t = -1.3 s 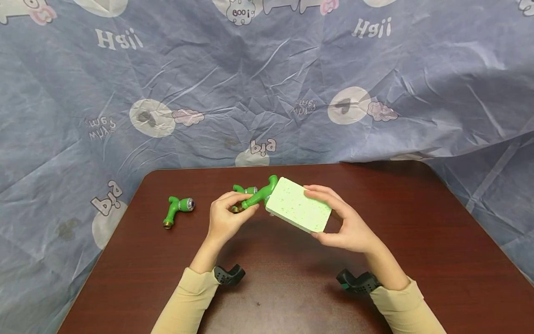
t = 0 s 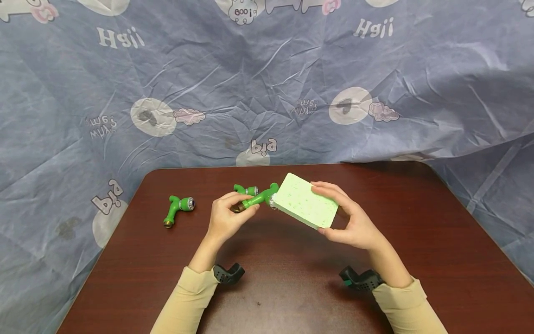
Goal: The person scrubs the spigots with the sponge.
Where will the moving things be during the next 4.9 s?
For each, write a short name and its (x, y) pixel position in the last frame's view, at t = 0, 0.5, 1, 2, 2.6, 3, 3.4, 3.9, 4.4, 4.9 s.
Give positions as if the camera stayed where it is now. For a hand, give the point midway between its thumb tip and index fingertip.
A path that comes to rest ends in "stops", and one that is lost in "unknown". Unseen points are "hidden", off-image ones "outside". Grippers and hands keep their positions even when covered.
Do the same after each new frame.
light green sponge: (305, 201) (310, 198) (306, 200) (307, 192) (305, 192) (307, 192) (303, 194) (298, 194) (293, 198) (289, 201)
right hand: (322, 210) (327, 207) (324, 209) (322, 203) (321, 202) (321, 201) (317, 203) (310, 206) (306, 210) (303, 214)

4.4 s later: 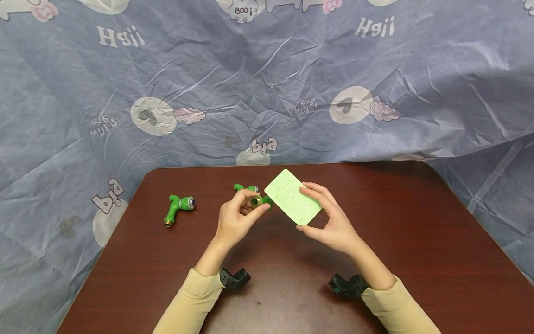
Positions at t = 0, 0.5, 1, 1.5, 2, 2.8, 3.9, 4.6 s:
light green sponge: (293, 198) (290, 201) (290, 200) (289, 200) (289, 199) (295, 202) (292, 216) (293, 219)
green spigot: (263, 201) (256, 198) (257, 198) (260, 201) (258, 199) (260, 196) (279, 190) (282, 194)
right hand: (306, 210) (303, 213) (304, 213) (303, 213) (303, 212) (310, 214) (310, 221) (310, 225)

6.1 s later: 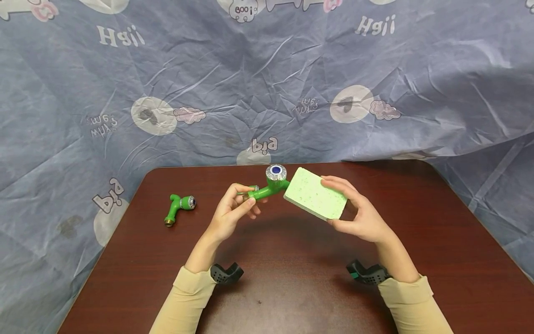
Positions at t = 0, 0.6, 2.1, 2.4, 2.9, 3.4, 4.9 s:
green spigot: (270, 187) (268, 186) (287, 198) (288, 197) (287, 198) (286, 198) (279, 195)
left hand: (260, 196) (258, 195) (274, 204) (274, 200) (276, 207) (276, 207) (272, 202)
right hand: (333, 203) (336, 196) (321, 197) (321, 197) (322, 197) (322, 197) (330, 208)

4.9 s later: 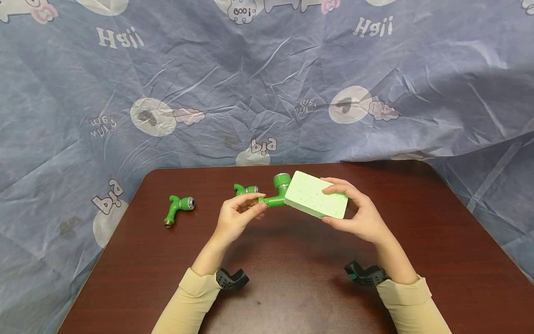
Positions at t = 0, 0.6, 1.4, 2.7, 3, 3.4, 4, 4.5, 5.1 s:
light green sponge: (315, 196) (308, 192) (322, 186) (307, 203) (304, 206) (313, 199) (301, 210) (302, 210) (288, 215)
green spigot: (278, 196) (276, 197) (271, 188) (263, 179) (266, 181) (262, 180) (269, 187) (268, 191) (280, 194)
left hand: (270, 202) (271, 202) (261, 194) (253, 189) (257, 190) (253, 189) (258, 192) (260, 195) (264, 199)
right hand: (329, 208) (319, 205) (335, 198) (320, 216) (319, 217) (327, 211) (317, 222) (317, 222) (305, 227)

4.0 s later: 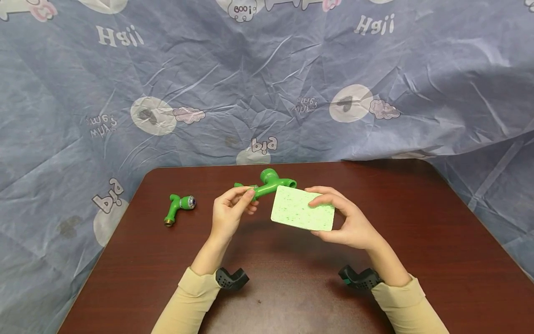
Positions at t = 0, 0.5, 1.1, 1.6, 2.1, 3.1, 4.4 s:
light green sponge: (302, 209) (303, 209) (289, 214) (290, 215) (293, 211) (300, 207) (306, 204)
green spigot: (270, 186) (269, 190) (281, 193) (280, 192) (268, 193) (268, 189) (264, 185)
right hand: (318, 221) (318, 221) (306, 226) (307, 226) (309, 224) (315, 220) (321, 216)

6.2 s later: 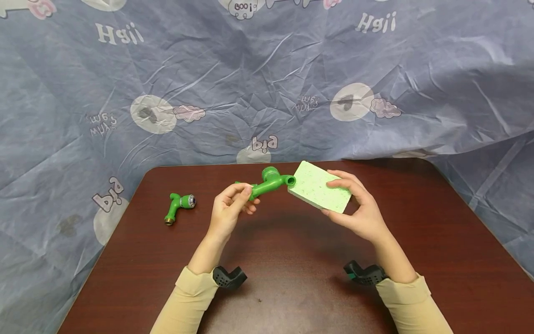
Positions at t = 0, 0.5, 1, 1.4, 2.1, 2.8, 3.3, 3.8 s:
green spigot: (270, 184) (272, 184) (276, 190) (251, 172) (219, 167) (216, 187) (216, 191) (217, 191)
left hand: (258, 190) (260, 192) (266, 197) (244, 186) (220, 181) (221, 196) stops

